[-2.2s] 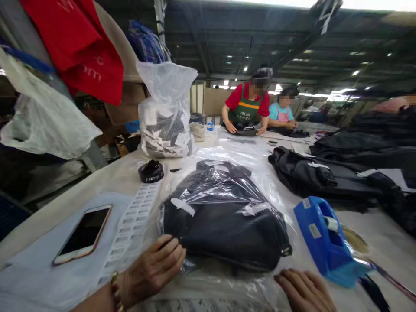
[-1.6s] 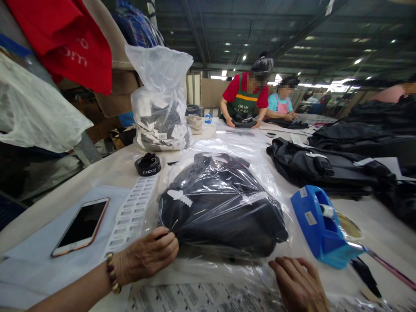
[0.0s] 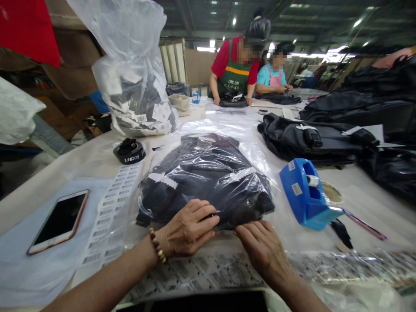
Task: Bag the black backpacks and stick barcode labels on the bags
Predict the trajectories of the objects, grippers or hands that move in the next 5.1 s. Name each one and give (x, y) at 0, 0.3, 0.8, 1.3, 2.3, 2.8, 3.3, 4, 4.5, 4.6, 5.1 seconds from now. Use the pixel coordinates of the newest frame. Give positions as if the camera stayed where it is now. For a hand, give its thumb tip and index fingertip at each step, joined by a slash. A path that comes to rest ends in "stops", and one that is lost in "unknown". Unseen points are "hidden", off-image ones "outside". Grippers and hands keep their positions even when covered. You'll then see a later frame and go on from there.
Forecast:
black backpack in clear plastic bag: (207, 185) (206, 184) (204, 183) (202, 184) (203, 185) (199, 182) (199, 185) (196, 182) (200, 184) stops
piece of clear tape: hidden hidden hidden hidden hidden (336, 200) (352, 220) (337, 249) hidden hidden hidden
left hand: (214, 232)/(221, 221) (226, 232)/(227, 225) (224, 224)/(223, 229) (228, 224)/(229, 228) (230, 219)/(227, 227) (229, 221)/(227, 225) stops
right hand: (243, 234)/(237, 235) (241, 227)/(240, 232) (253, 234)/(245, 235) (283, 235)/(281, 244) (336, 220)/(333, 215) (336, 196)/(329, 204) (361, 224)/(349, 225) (345, 252)/(344, 253) (248, 244)/(254, 251) (248, 230)/(249, 236) (243, 213)/(248, 217)

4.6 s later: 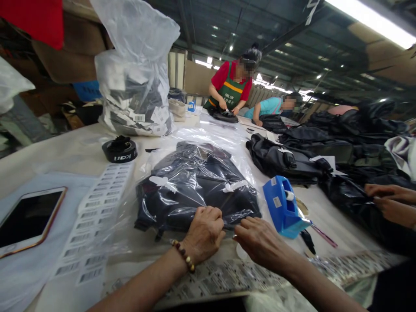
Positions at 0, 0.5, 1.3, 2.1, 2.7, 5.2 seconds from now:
black backpack in clear plastic bag: (198, 190) (196, 188) (205, 191) (206, 192) (208, 194) hidden
left hand: (223, 230)/(220, 231) (223, 228)/(221, 229) (207, 240)/(206, 236) (137, 246)/(140, 248) (138, 237)/(146, 236) unknown
right hand: (238, 236)/(240, 242) (235, 221)/(240, 224) (224, 237)/(222, 229) (224, 237)/(224, 229) (223, 236)/(223, 230) (315, 238)/(304, 241)

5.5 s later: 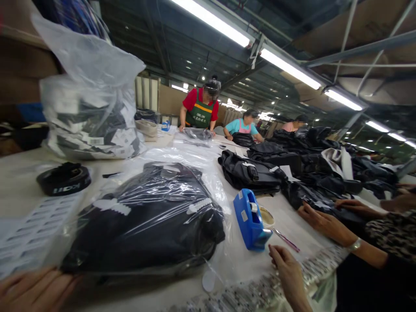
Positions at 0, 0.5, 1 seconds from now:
black backpack in clear plastic bag: hidden (159, 220) (147, 230)

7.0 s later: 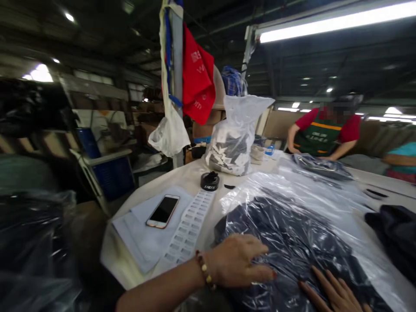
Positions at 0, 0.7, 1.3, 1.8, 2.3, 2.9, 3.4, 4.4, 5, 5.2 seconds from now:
long sheet of barcode labels: (187, 232) (187, 232) (179, 251) (187, 235) (189, 235) (197, 204) stops
small white barcode label: hidden hidden hidden (181, 252) (182, 247) (189, 266) outside (318, 221) (296, 234) (296, 234)
left hand: (267, 273)/(265, 253) (157, 291)/(149, 276) (165, 279)/(178, 267) (171, 259)/(181, 251) (170, 259)/(181, 253) (162, 268)/(164, 247) outside (319, 218)/(310, 222) (297, 233)/(292, 231) (297, 235)/(292, 231)

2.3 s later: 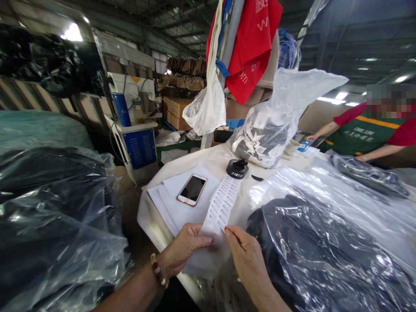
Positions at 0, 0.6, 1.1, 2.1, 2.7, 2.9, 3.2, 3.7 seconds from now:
long sheet of barcode labels: (217, 217) (226, 189) stops
small white barcode label: (222, 231) (252, 262) outside (415, 251) (348, 248) (346, 248) (343, 249) (341, 249)
left hand: (218, 243)/(222, 237) (203, 246)/(201, 225) outside outside/(400, 248) (348, 247)/(342, 244) (347, 249)/(342, 243) (345, 249)/(338, 244) (342, 249)/(336, 244)
right hand: (226, 228)/(221, 235) (260, 271)/(257, 249) outside (332, 269)/(316, 241) (323, 281)/(304, 246) (314, 279)/(303, 245) (315, 266)/(301, 246) (323, 264)/(303, 246)

